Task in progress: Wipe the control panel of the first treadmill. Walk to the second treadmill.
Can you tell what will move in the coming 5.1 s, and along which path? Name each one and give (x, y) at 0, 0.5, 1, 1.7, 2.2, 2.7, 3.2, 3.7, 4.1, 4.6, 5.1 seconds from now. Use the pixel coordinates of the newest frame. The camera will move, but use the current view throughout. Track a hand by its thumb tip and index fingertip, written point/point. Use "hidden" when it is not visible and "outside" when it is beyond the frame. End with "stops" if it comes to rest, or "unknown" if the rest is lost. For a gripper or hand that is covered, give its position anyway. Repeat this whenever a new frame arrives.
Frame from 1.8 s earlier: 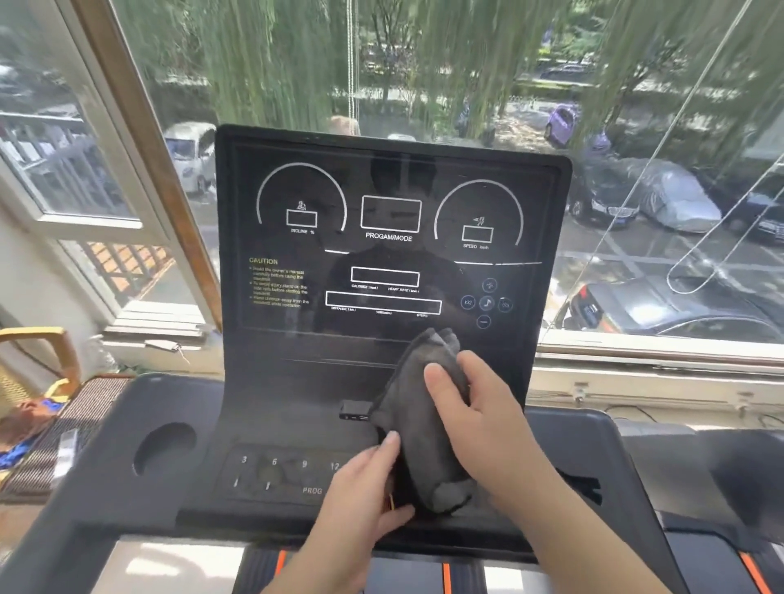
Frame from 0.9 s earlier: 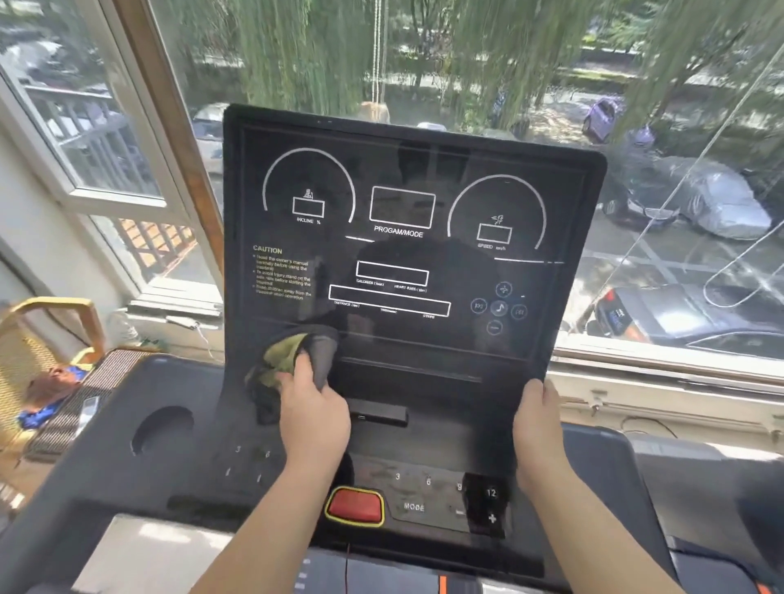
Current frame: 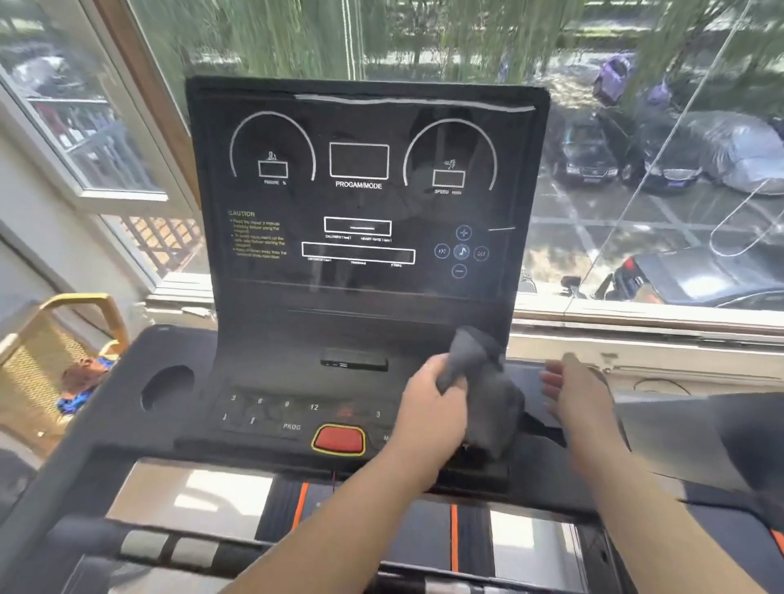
dark gray and green cleaning cloth: (483, 389) (394, 402) (234, 249) (489, 255) (298, 201) (231, 187) (493, 152) (518, 307) (496, 407) outside hidden
left hand: (457, 375)/(474, 371) (408, 428)/(416, 397) (246, 255)/(228, 241) (500, 310)/(516, 285) (263, 180)/(273, 174) (285, 203)/(263, 187) (516, 207)/(527, 174) (499, 264)/(518, 264) (470, 346)/(514, 377) unknown
right hand: (565, 360)/(540, 374) (512, 350)/(494, 365) (524, 234)/(530, 242) (566, 210)/(510, 242) (491, 152)/(531, 149) (525, 135)/(532, 130) (584, 157)/(563, 166) (626, 275)/(589, 284) (552, 378)/(521, 394) unknown

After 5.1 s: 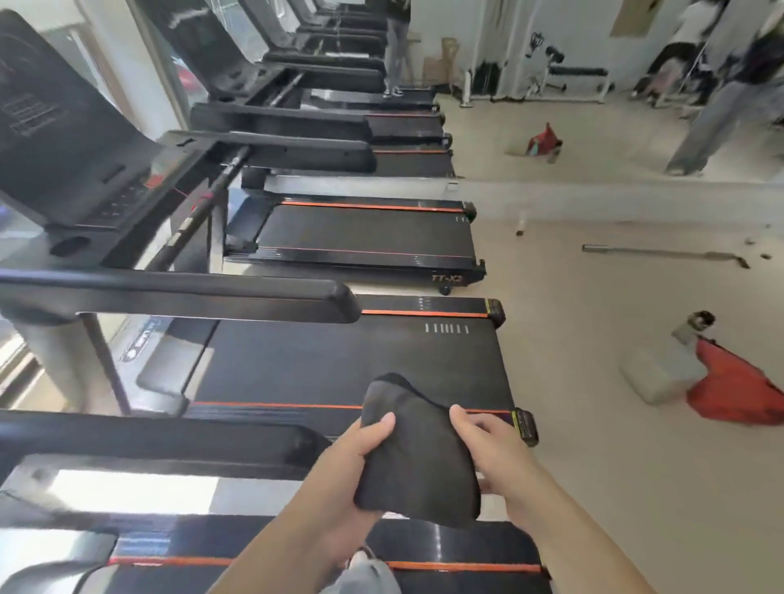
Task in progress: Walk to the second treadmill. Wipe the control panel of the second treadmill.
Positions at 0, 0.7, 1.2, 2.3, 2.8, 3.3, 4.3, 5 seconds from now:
dark gray and green cleaning cloth: (418, 453) (416, 260) (355, 188) (124, 117) outside outside outside outside
left hand: (396, 422)/(413, 408) (408, 250)/(406, 243) (338, 172)/(343, 176) (114, 111)/(115, 121) outside outside outside outside
right hand: (452, 399)/(447, 432) (427, 234)/(423, 243) (358, 169)/(363, 182) (100, 89)/(113, 117) outside outside outside outside

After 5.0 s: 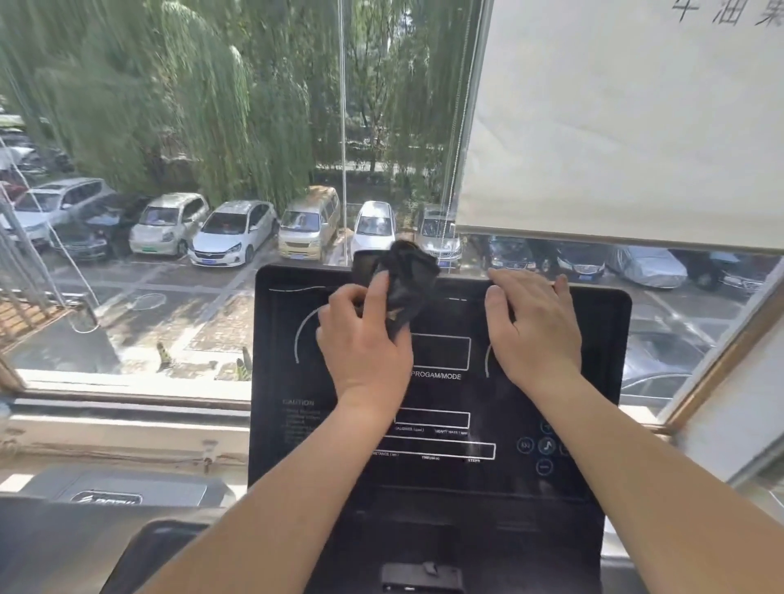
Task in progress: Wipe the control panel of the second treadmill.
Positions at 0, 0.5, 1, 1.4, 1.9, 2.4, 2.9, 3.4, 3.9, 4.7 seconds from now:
dark gray and green cleaning cloth: (402, 280) (437, 271) (562, 292) (630, 508) (626, 480) (520, 354) (507, 536) (311, 429) (351, 479) outside
left hand: (398, 325)/(384, 280) (424, 312)/(413, 265) (537, 331)/(555, 283) (580, 485)/(620, 484) (581, 514)/(622, 470) (494, 403)/(504, 349) (466, 549)/(501, 509) (283, 474)/(289, 419) (306, 521)/(330, 465) outside
right hand: (498, 286)/(490, 273) (583, 290)/(569, 282) (622, 273)/(584, 272) (634, 276)/(586, 279) (657, 311)/(636, 285) (626, 455)/(618, 479) (557, 511)/(553, 529) (416, 505)/(399, 537) (434, 533)/(426, 578) outside

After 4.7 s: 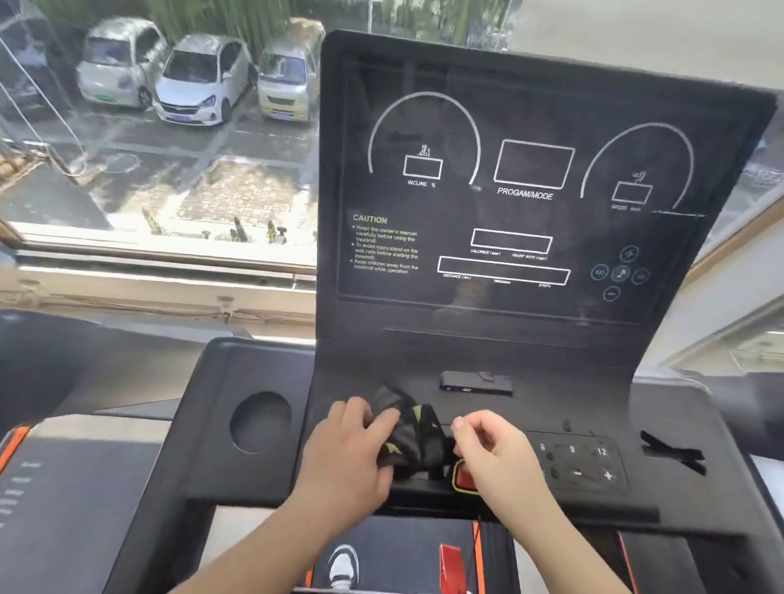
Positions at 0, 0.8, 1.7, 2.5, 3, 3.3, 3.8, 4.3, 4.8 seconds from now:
dark gray and green cleaning cloth: (410, 434) (583, 432) (575, 406) (599, 420) (622, 405) (632, 447) (657, 489) (498, 386) (652, 488)
left hand: (382, 472)/(389, 427) (571, 465)/(558, 428) (552, 424)/(545, 380) (568, 413)/(571, 386) (589, 433)/(610, 385) (589, 448)/(621, 417) (637, 481)/(646, 447) (471, 393)/(481, 350) (620, 485)/(625, 451)
right hand: (459, 422)/(457, 444) (677, 429)/(638, 424) (672, 393)/(644, 390) (658, 376)/(627, 363) (699, 391)/(645, 383) (694, 390)/(639, 387) (698, 387)/(636, 388) (643, 410)/(638, 414) (698, 426)/(688, 419)

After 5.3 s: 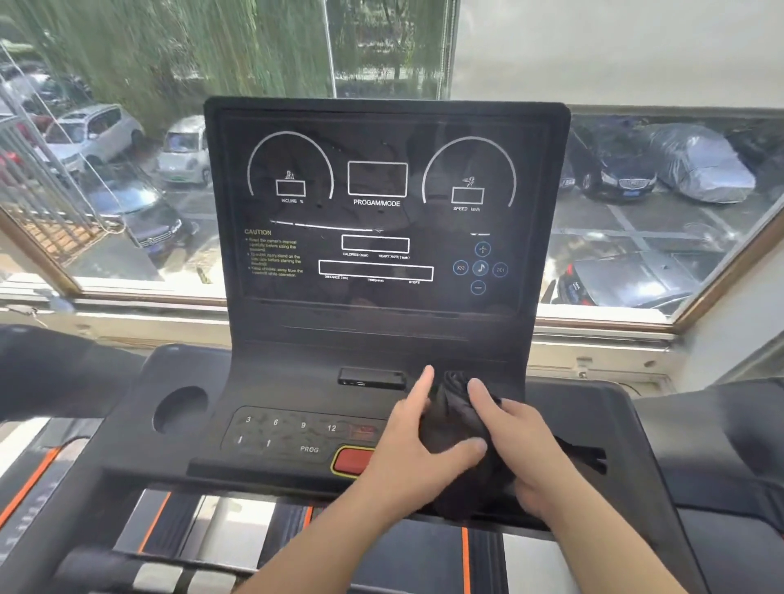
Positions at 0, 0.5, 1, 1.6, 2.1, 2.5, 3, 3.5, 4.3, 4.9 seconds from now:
dark gray and green cleaning cloth: (461, 441) (376, 374) (482, 435) (349, 417) (348, 428) (344, 416) (533, 462) (213, 359) (488, 360) (266, 289)
left hand: (486, 447)/(438, 369) (383, 381)/(368, 360) (471, 432)/(460, 393) (343, 411)/(327, 401) (349, 431)/(319, 402) (346, 416)/(316, 411) (526, 450)/(514, 458) (219, 353)/(191, 356) (479, 386)/(486, 350) (264, 279)/(236, 265)
right hand: (466, 382)/(450, 412) (512, 366)/(512, 355) (514, 392)/(521, 382) (506, 398)/(503, 384) (515, 397)/(530, 376) (527, 400)/(513, 404) (567, 388)/(554, 410) (392, 348)/(378, 362) (571, 353)/(558, 350) (505, 296)/(507, 299)

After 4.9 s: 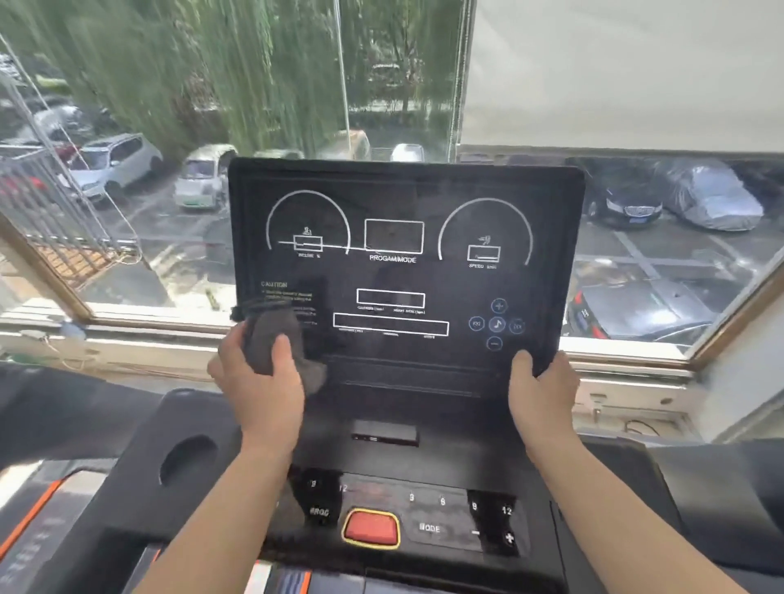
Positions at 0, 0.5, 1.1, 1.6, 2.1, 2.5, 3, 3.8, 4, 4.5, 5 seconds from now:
dark gray and green cleaning cloth: (279, 347) (421, 360) (328, 283) (493, 194) (350, 220) (339, 277) (479, 220) (543, 462) (525, 515) outside outside
left hand: (278, 337)/(250, 322) (425, 401)/(437, 360) (322, 300)/(311, 257) (489, 234)/(479, 170) (347, 231)/(328, 194) (331, 291)/(324, 247) (481, 267)/(493, 208) (514, 464)/(554, 436) (516, 506)/(526, 462) outside outside
right hand: (521, 355)/(522, 356) (477, 330)/(526, 303) (424, 185)/(437, 154) (580, 194)/(556, 214) (547, 215)/(550, 221) (549, 274)/(544, 280) (586, 304)/(549, 314) (632, 426)/(604, 431) (601, 464)/(571, 469) (516, 590)/(488, 584) outside

